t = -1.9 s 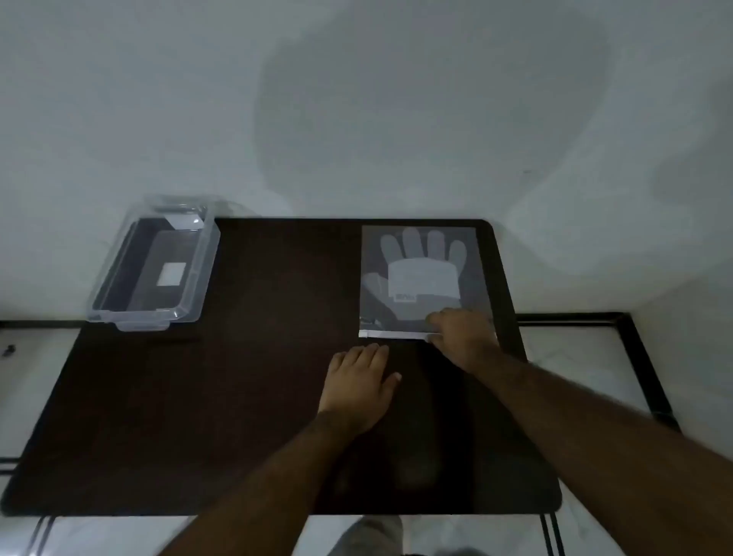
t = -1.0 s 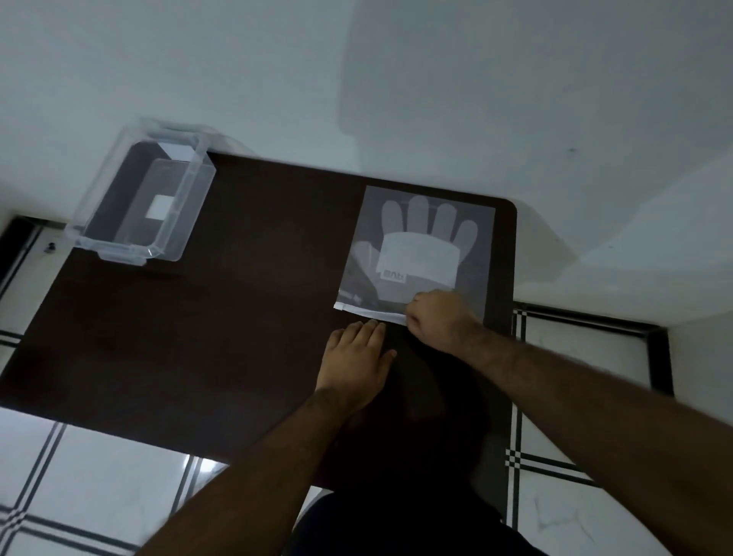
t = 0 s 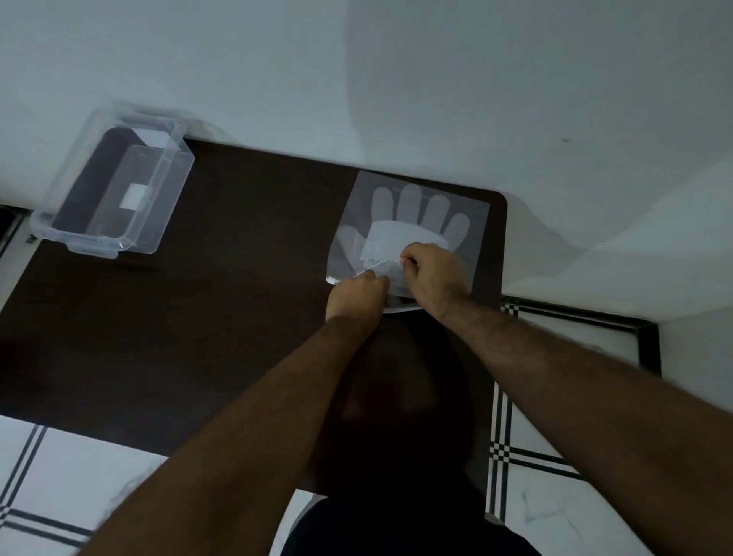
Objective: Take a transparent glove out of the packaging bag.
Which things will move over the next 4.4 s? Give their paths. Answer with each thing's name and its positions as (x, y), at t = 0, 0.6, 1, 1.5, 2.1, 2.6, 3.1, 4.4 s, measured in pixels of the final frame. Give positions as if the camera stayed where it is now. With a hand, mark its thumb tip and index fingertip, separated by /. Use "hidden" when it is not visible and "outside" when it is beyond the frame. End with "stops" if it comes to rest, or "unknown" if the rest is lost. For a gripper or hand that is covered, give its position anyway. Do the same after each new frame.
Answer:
transparent plastic glove: (399, 241) (399, 240) (400, 243) (394, 252) (394, 315) (375, 381) (363, 395) (365, 400)
transparent plastic glove: hidden hidden hidden hidden (394, 316) (375, 382) (360, 399) (359, 407)
left hand: (376, 290)/(378, 285) (378, 286)/(377, 286) (378, 284)/(377, 281) (377, 292)/(377, 279) (376, 370)/(378, 356) (346, 441)/(346, 430) (321, 470)/(330, 440) (266, 473)/(269, 445)
right hand: (406, 256)/(404, 261) (407, 256)/(405, 260) (402, 261)/(400, 265) (394, 249)/(406, 228) (394, 257)/(408, 223) (375, 311)/(382, 279) (350, 437)/(356, 414) (309, 448)/(309, 437)

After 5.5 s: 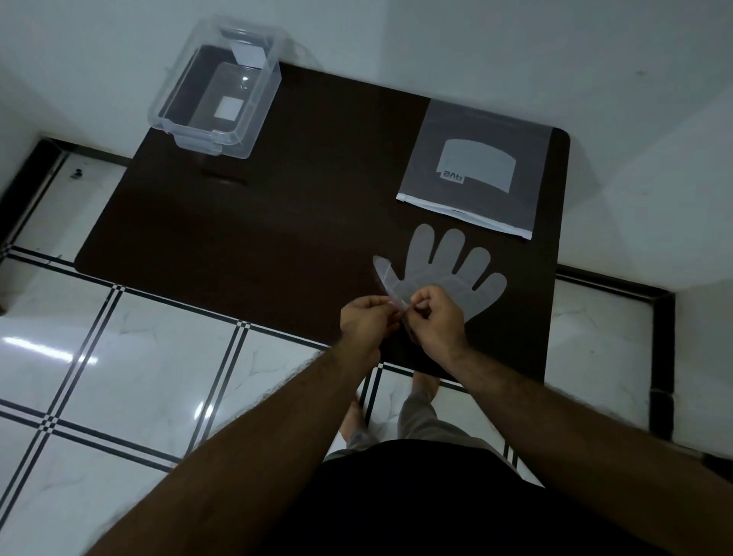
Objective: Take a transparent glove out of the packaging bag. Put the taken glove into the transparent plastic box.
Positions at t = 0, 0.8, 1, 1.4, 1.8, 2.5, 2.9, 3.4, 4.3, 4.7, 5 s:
transparent plastic glove: (441, 285) (442, 284) (441, 285) (442, 290) (465, 287) (538, 243) (600, 207) (571, 127) (395, 35) (262, 9) outside
transparent plastic glove: (441, 285) (441, 285) (431, 293) (433, 298) (432, 299) (432, 295) (428, 300) stops
left hand: (394, 310)/(394, 304) (393, 311)/(391, 304) (388, 305)/(382, 297) (420, 329)/(419, 314) (444, 313)/(446, 299) (461, 308)/(458, 303) (477, 183)/(480, 155) (588, 62)/(598, 45) outside outside outside
right hand: (409, 312)/(413, 304) (404, 310)/(412, 299) (410, 308)/(416, 298) (428, 306)/(436, 294) (478, 280)/(492, 266) (565, 220)/(582, 208) (601, 158)/(623, 135) (655, 19)/outside outside outside outside

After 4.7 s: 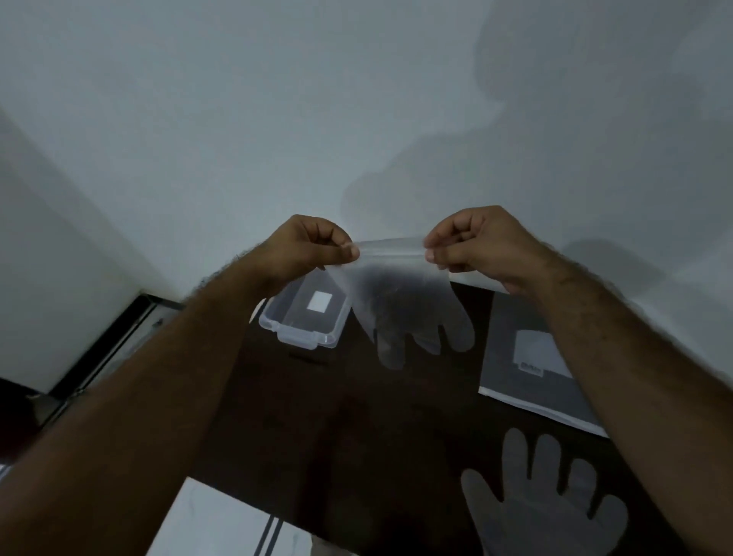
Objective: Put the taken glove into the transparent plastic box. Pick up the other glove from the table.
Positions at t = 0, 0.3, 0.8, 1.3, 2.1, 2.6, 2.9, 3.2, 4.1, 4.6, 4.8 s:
transparent plastic glove: (403, 296) (334, 254) (294, 194) (315, 235) (318, 291) (316, 295) stops
transparent plastic glove: (544, 510) (544, 510) (544, 510) (544, 510) (544, 510) (544, 510) (544, 510) (544, 510) (542, 516) (537, 534) (539, 533)
left hand: (355, 253)/(352, 255) (296, 208)/(294, 211) (259, 164)/(254, 167) (280, 264)/(283, 263) (286, 314)/(291, 308) (287, 320)/(286, 321) (282, 318)/(296, 319) (284, 318)/(294, 317) (434, 520)/(447, 506) outside outside
right hand: (431, 261)/(430, 246) (355, 218)/(352, 212) (321, 176)/(323, 172) (328, 269)/(326, 265) (327, 318)/(324, 311) (330, 332)/(327, 326) (325, 328)/(328, 322) (321, 330)/(328, 323) outside/(510, 544) outside outside

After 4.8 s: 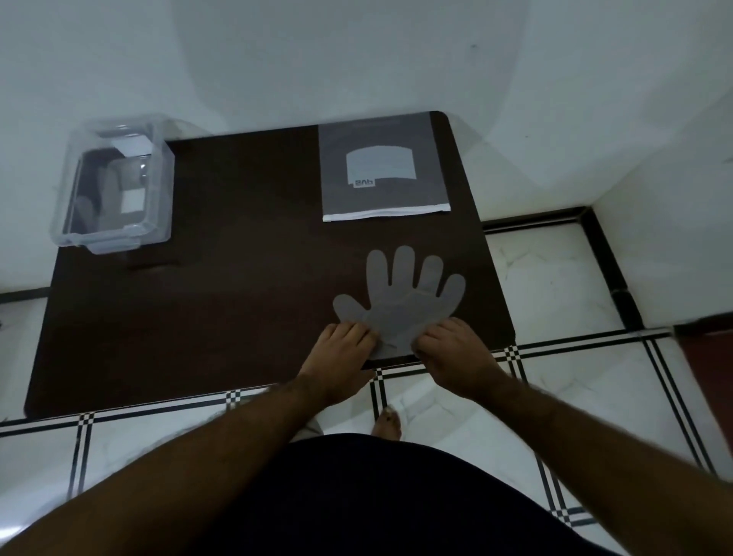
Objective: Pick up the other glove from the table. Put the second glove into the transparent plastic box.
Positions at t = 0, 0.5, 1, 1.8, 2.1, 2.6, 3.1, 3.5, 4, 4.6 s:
transparent plastic glove: (401, 306) (374, 273) (167, 148) outside outside (51, 127) (92, 172) (96, 180) (105, 183) (98, 181)
left hand: (379, 370)/(381, 328) (322, 283)/(331, 276) (69, 105)/(97, 124) outside outside (53, 168)/(74, 177) (90, 208)/(101, 211) (99, 219)/(113, 215) (105, 220)/(114, 230) (107, 199)/(107, 203)
right hand: (417, 357)/(416, 353) (381, 236)/(377, 229) (161, 58)/(157, 51) outside (24, 56)/(11, 50) (109, 156)/(107, 157) (140, 203)/(140, 204) (136, 214)/(141, 217) (147, 210)/(144, 199) (133, 202)/(133, 197)

